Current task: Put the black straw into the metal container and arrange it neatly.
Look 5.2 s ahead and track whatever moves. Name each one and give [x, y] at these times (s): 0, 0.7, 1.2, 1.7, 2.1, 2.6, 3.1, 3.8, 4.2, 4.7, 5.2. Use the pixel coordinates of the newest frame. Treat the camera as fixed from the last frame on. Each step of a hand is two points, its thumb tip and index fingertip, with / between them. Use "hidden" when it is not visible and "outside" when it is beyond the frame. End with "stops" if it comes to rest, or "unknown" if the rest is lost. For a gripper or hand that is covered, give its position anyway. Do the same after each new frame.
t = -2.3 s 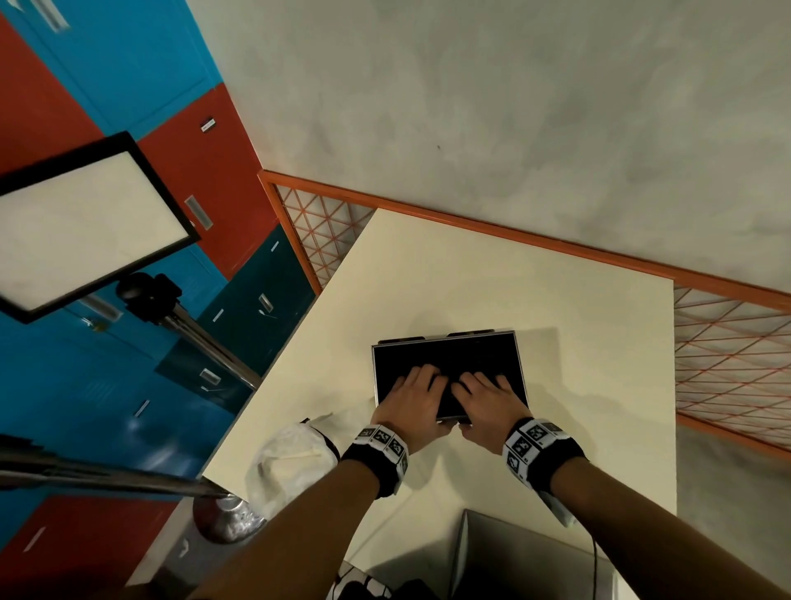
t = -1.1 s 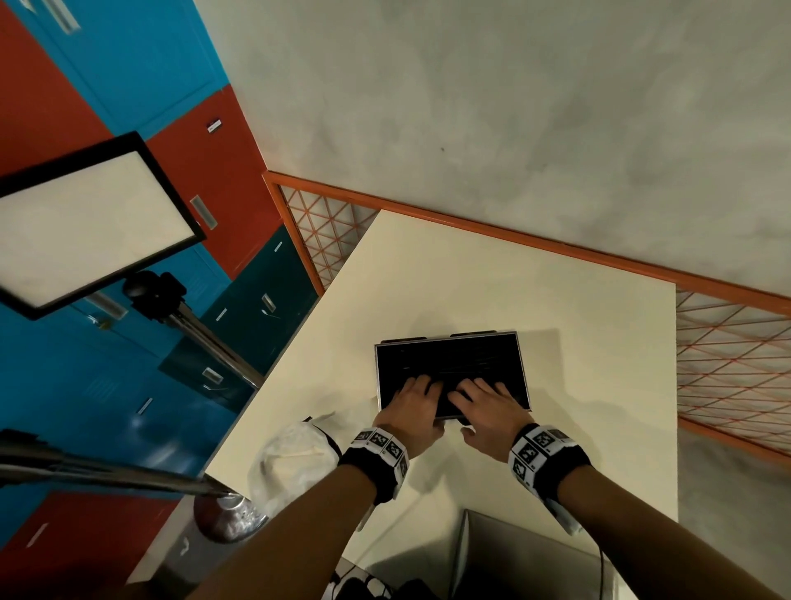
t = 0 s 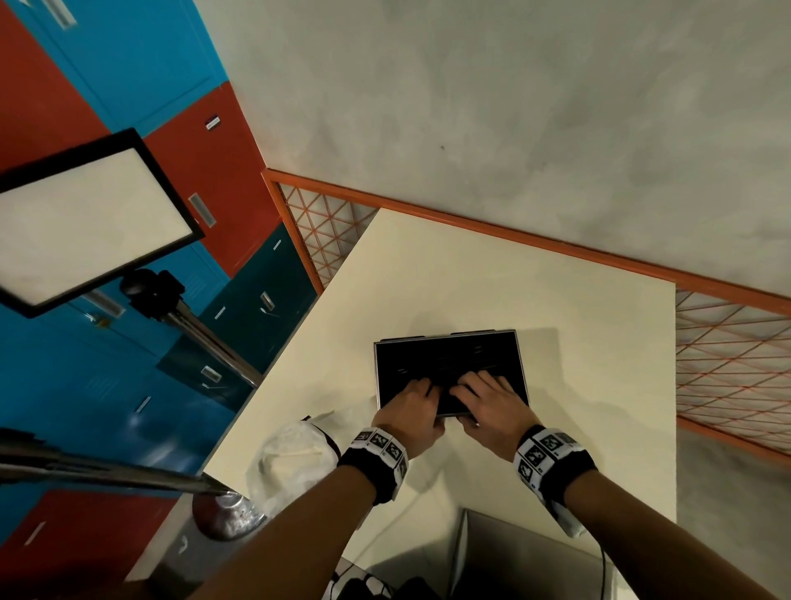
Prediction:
bunch of black straws: hidden hidden hidden hidden hidden hidden hidden hidden [455, 393] [467, 365] [467, 360]
left hand: [442, 416]/[440, 392] [439, 415]/[436, 405] [435, 421]/[441, 399] [437, 423]/[435, 403] [437, 431]/[438, 403] [437, 419]/[436, 392] [437, 428]/[437, 399] [446, 429]/[437, 399] [447, 421]/[442, 398] [467, 400]/[452, 388] [466, 379]/[454, 371]
right hand: [465, 424]/[454, 400] [468, 426]/[454, 400] [460, 438]/[454, 417] [454, 428]/[445, 405] [452, 440]/[449, 418] [468, 404]/[472, 412] [454, 408]/[459, 401] [451, 410]/[465, 413] [459, 415]/[461, 405] [469, 377]/[476, 358] [486, 333]/[479, 346]

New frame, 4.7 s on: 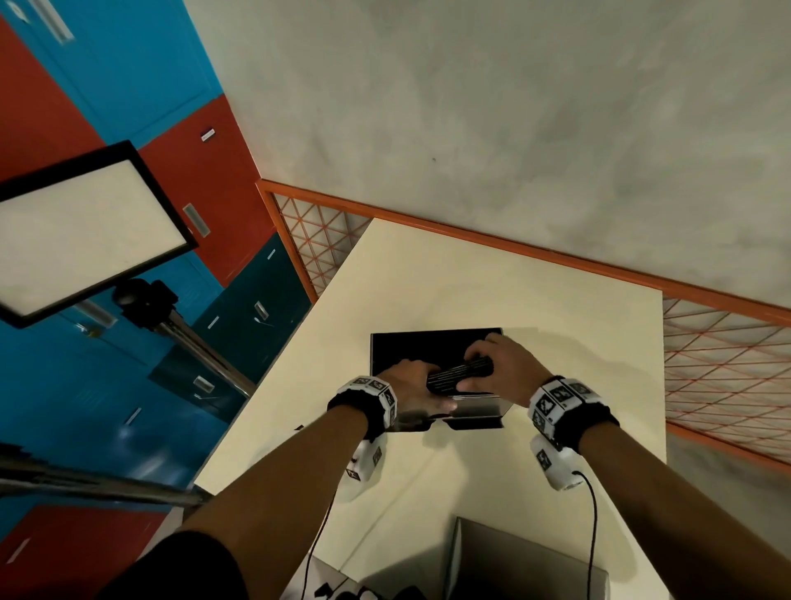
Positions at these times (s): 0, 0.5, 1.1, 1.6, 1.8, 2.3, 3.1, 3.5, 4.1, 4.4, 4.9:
left hand: [458, 408]/[444, 395] [457, 386]/[446, 378] [441, 376]/[436, 366] [429, 437]/[421, 425] [427, 437]/[422, 419] [424, 442]/[419, 425] [425, 428]/[422, 416] [428, 425]/[420, 419] [439, 422]/[432, 384] [431, 412]/[427, 386] [433, 412]/[430, 389]
right hand: [460, 385]/[467, 365] [477, 340]/[469, 354] [447, 416]/[447, 403] [443, 441]/[446, 422] [441, 440]/[439, 422] [445, 453]/[439, 422] [437, 438]/[432, 413] [444, 431]/[448, 423] [445, 422]/[445, 412] [454, 393]/[451, 390] [445, 407]/[446, 399]

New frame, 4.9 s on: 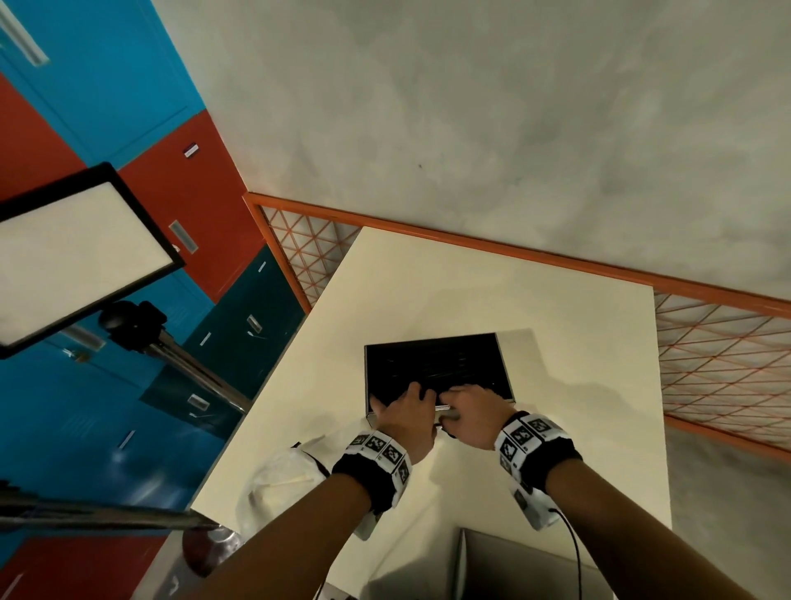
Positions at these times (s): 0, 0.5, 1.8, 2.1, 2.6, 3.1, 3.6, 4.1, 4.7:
metal container of black straws: [436, 379] [436, 379] [436, 379] [436, 379] [436, 379] [433, 380] [440, 366] [439, 395] [419, 390]
left hand: [432, 422]/[427, 399] [440, 423]/[435, 372] [446, 438]/[428, 400] [447, 441]/[429, 384] [451, 431]/[431, 373] [371, 374]/[362, 383] [368, 380]/[363, 372] [371, 403]/[365, 391] [361, 409]/[358, 405]
right hand: [443, 417]/[443, 409] [436, 415]/[430, 401] [438, 392]/[439, 370] [439, 397]/[438, 387] [445, 391]/[448, 374] [496, 362]/[503, 371] [520, 364]/[525, 361] [527, 392]/[532, 390] [496, 362]/[497, 350]

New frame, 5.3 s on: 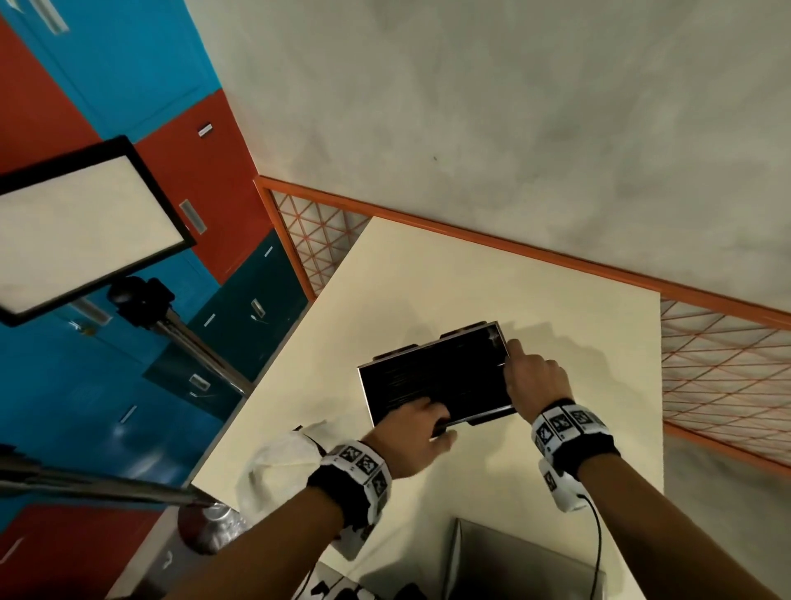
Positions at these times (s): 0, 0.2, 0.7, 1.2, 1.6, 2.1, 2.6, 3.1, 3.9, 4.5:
metal container of black straws: [436, 377] [440, 381] [448, 386] [460, 389] [456, 373] [444, 381] [444, 386] [445, 386] [444, 382] [441, 372]
left hand: [453, 432]/[445, 425] [453, 428]/[444, 411] [467, 444]/[456, 426] [422, 386]/[417, 374] [386, 385]/[379, 381] [379, 393]/[372, 382] [379, 401]/[373, 386] [376, 403]/[370, 384] [379, 392]/[373, 383] [378, 404]/[372, 386]
right hand: [513, 367]/[513, 354] [516, 372]/[517, 360] [524, 382]/[526, 370] [531, 390]/[534, 381] [529, 372]/[534, 365] [511, 367]/[519, 365] [467, 353]/[480, 360] [471, 367]/[491, 349] [430, 433]/[427, 418] [439, 445]/[431, 425]

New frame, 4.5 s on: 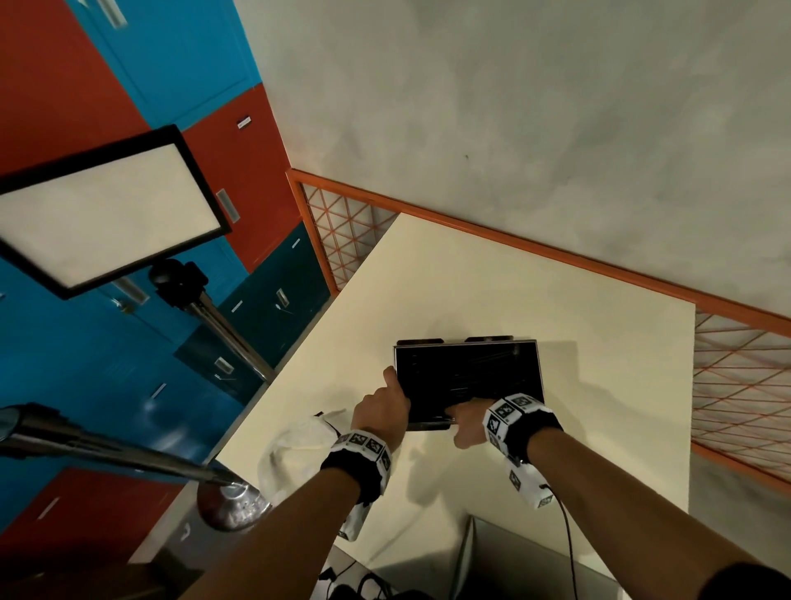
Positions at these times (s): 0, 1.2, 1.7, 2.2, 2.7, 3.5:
metal container of black straws: [468, 381] [468, 381] [468, 381] [468, 381] [468, 381] [466, 363]
left hand: [398, 397]/[392, 380] [401, 368]/[390, 363] [400, 366]/[391, 361] [400, 368]/[391, 363] [396, 355]/[389, 349] [404, 358]/[390, 352]
right hand: [457, 442]/[449, 422] [447, 385]/[435, 384] [467, 352]/[470, 376] [438, 374]/[445, 364] [443, 362]/[448, 350] [527, 360]/[533, 354]

